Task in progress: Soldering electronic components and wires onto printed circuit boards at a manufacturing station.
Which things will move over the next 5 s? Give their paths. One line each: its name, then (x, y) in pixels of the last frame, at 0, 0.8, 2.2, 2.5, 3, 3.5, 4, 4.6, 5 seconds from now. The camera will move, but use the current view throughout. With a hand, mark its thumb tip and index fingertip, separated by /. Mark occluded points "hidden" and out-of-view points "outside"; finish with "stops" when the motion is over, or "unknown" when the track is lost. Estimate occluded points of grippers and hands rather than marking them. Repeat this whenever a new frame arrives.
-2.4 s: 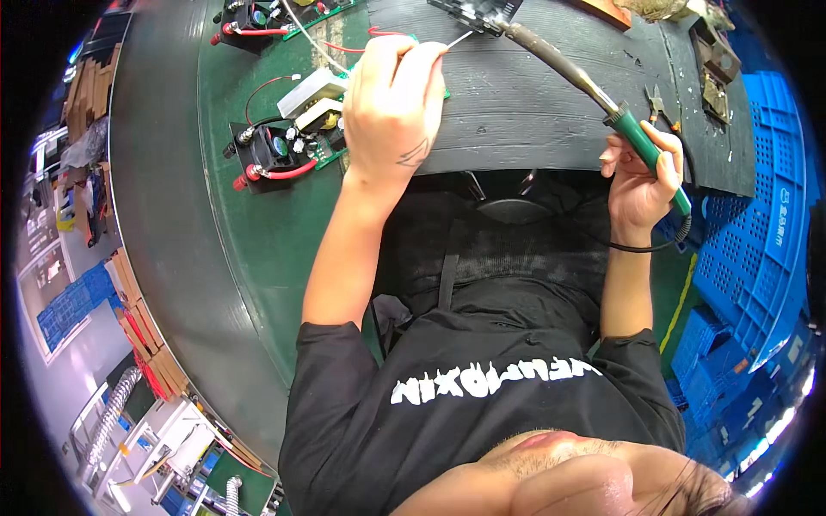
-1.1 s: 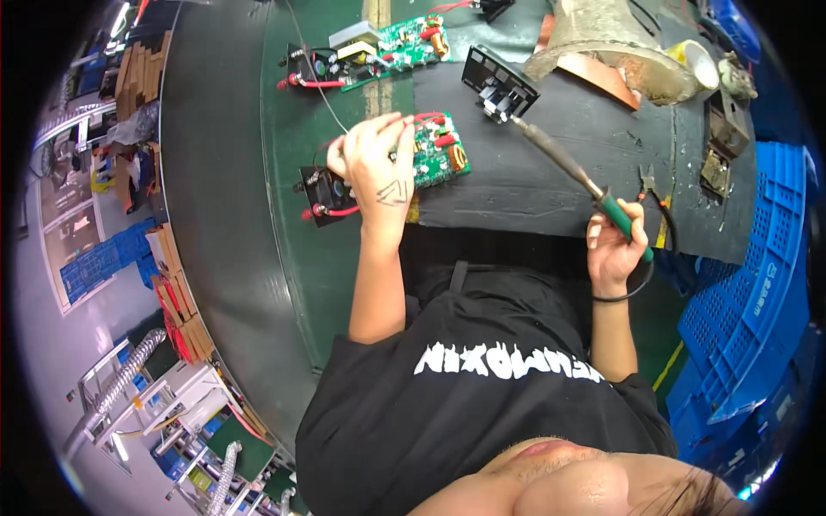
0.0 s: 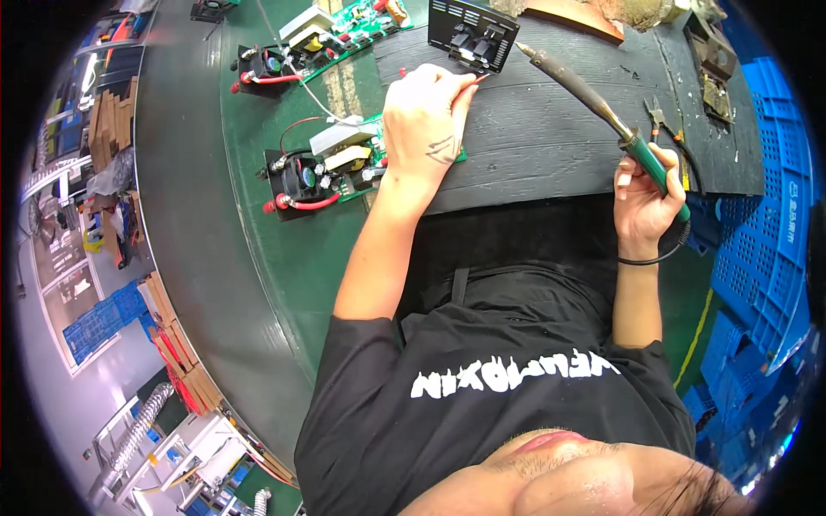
green-handled soldering iron: (619, 129) (612, 142) (625, 140) (618, 139) (604, 142) stops
left hand: (472, 87)/(470, 79) (474, 91)/(460, 78) (430, 91)/(422, 82) (460, 97)/(459, 87) (459, 97)/(459, 85) stops
right hand: (681, 172)/(653, 144) (675, 180)/(648, 156) (686, 183)/(658, 155) (683, 185)/(654, 156) (667, 182)/(641, 155) (666, 180)/(638, 152) stops

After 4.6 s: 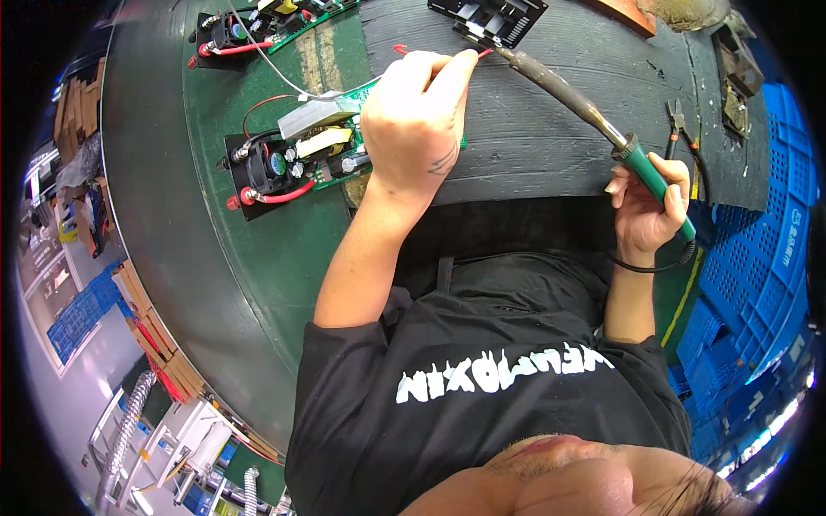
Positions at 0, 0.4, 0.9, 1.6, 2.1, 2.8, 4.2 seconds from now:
left hand: (464, 72)/(469, 54) (463, 74)/(469, 54) (462, 74)/(468, 55) (462, 73)/(467, 55) (463, 73)/(469, 54) (465, 71)/(465, 55) (480, 48)/(475, 40)

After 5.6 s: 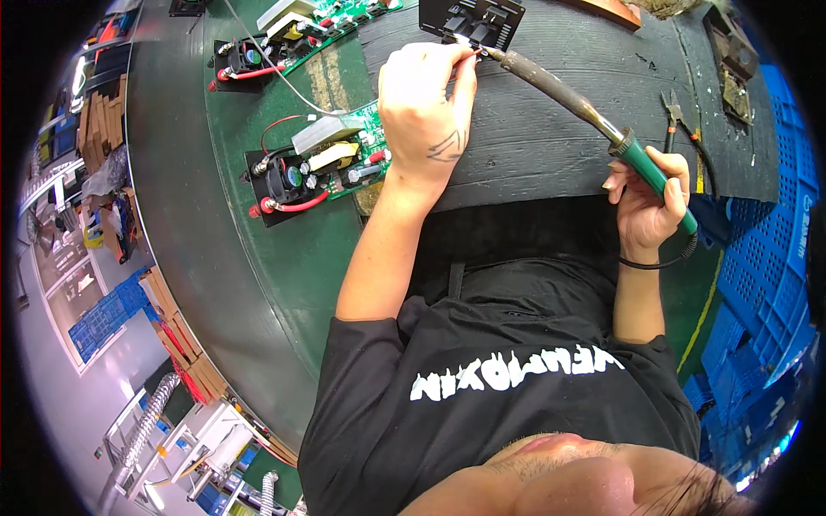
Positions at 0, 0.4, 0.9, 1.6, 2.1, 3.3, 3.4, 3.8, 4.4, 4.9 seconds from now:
green-handled soldering iron: (609, 132) (609, 132) (610, 132) (610, 131) (609, 131) (619, 131) (619, 131) (617, 129) (621, 127) (626, 125)
left hand: (473, 63)/(470, 54) (473, 63)/(469, 51) (473, 61)/(471, 48) (471, 59)/(469, 48) (470, 59)/(469, 47) (474, 66)/(469, 52) (473, 64)/(469, 51) (469, 59)/(463, 49) (375, 174)/(318, 123) (379, 174)/(335, 102)

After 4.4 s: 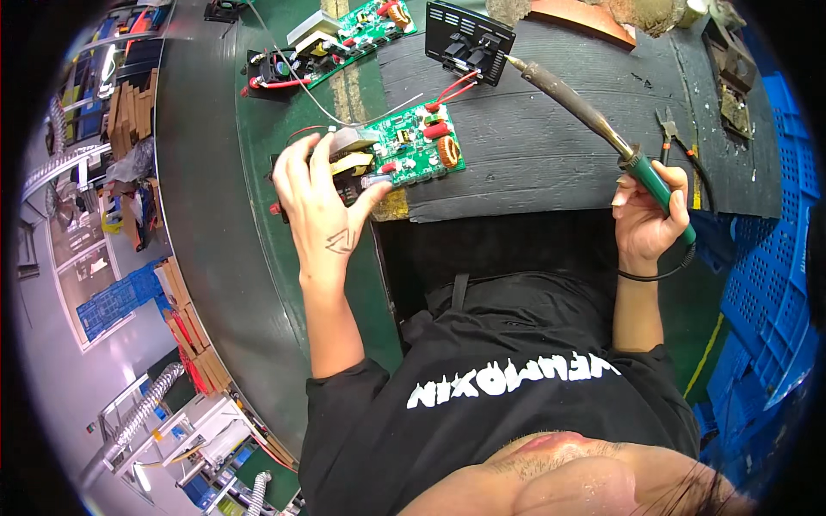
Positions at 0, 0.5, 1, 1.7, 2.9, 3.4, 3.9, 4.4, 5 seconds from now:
green-handled soldering iron: (617, 144) (621, 143) (626, 142) (626, 141) (777, 244) hidden (796, 357) (799, 362) (800, 350)
green circuit board with fan and red wires: (374, 157) (374, 157) (272, 226) (243, 297) hidden hidden hidden hidden (279, 403)
black socket panel: (469, 44) (469, 44) (348, 143) (217, 250) hidden hidden hidden hidden (248, 371)
left hand: (387, 183)/(338, 133) (392, 185)/(354, 116) (297, 243)/(229, 222) (246, 291)/(227, 311) (717, 326)/(740, 319) unknown
right hand: (684, 194)/(654, 162) (684, 191)/(656, 160) (691, 192)/(661, 160) (690, 187)/(660, 158) (735, 294)/(757, 297) (792, 362)/(798, 365) (782, 359)/(794, 361) (789, 361)/(797, 362) (799, 356)/(801, 346)

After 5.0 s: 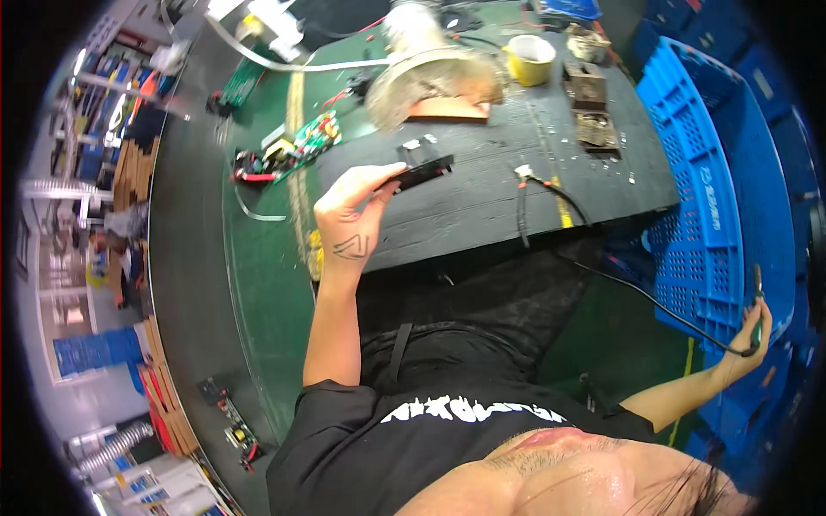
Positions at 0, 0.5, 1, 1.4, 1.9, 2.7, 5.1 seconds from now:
black socket panel: (423, 169) (368, 188) (358, 177) (372, 152) (380, 142) stops
left hand: (398, 184)/(403, 165) (344, 220)/(354, 205) (377, 191)/(354, 174) (377, 178)/(354, 149) (392, 169)/(366, 141) (170, 112)/(172, 104) (275, 266)/(271, 258)
right hand: (759, 307)/(759, 299) (769, 312)/(768, 302) (777, 317)/(775, 307) (778, 321)/(776, 310) (777, 322)/(775, 311) (782, 335)/(779, 319) (769, 368)/(768, 345)

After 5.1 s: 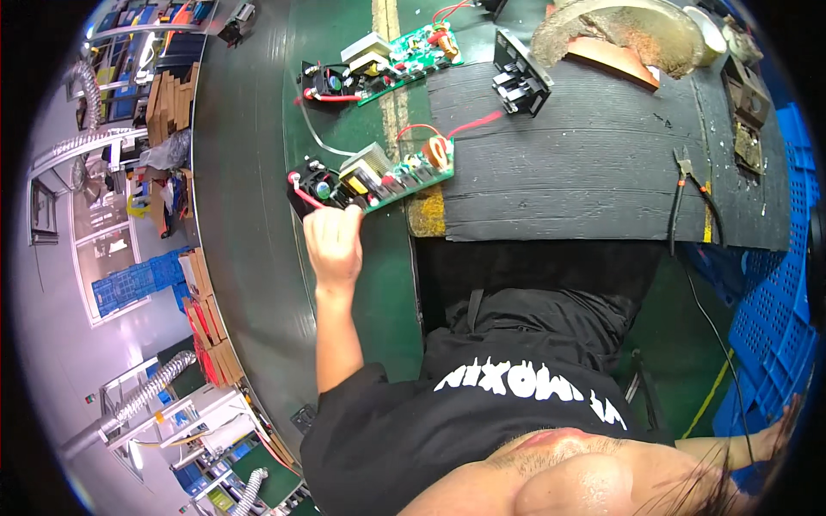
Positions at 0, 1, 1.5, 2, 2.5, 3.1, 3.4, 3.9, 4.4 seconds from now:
green-handled soldering iron: hidden (682, 193) (652, 201) (619, 180) (618, 177) (614, 173) (614, 172) (630, 180) (624, 176)
green circuit board with fan and red wires: (374, 178) (380, 205) stops
silver solder wire: (314, 135) (312, 115) (373, 132) (408, 122) (413, 120) (413, 121) (401, 120) (403, 117) (409, 120)
left hand: (360, 214)/(357, 205) (362, 136)/(366, 134) (459, 143)/(458, 132) (492, 129)/(486, 126) (497, 126)/(489, 122) (495, 126)/(488, 121) (486, 123)/(480, 118) (482, 120)/(483, 111) (488, 127)/(485, 117)

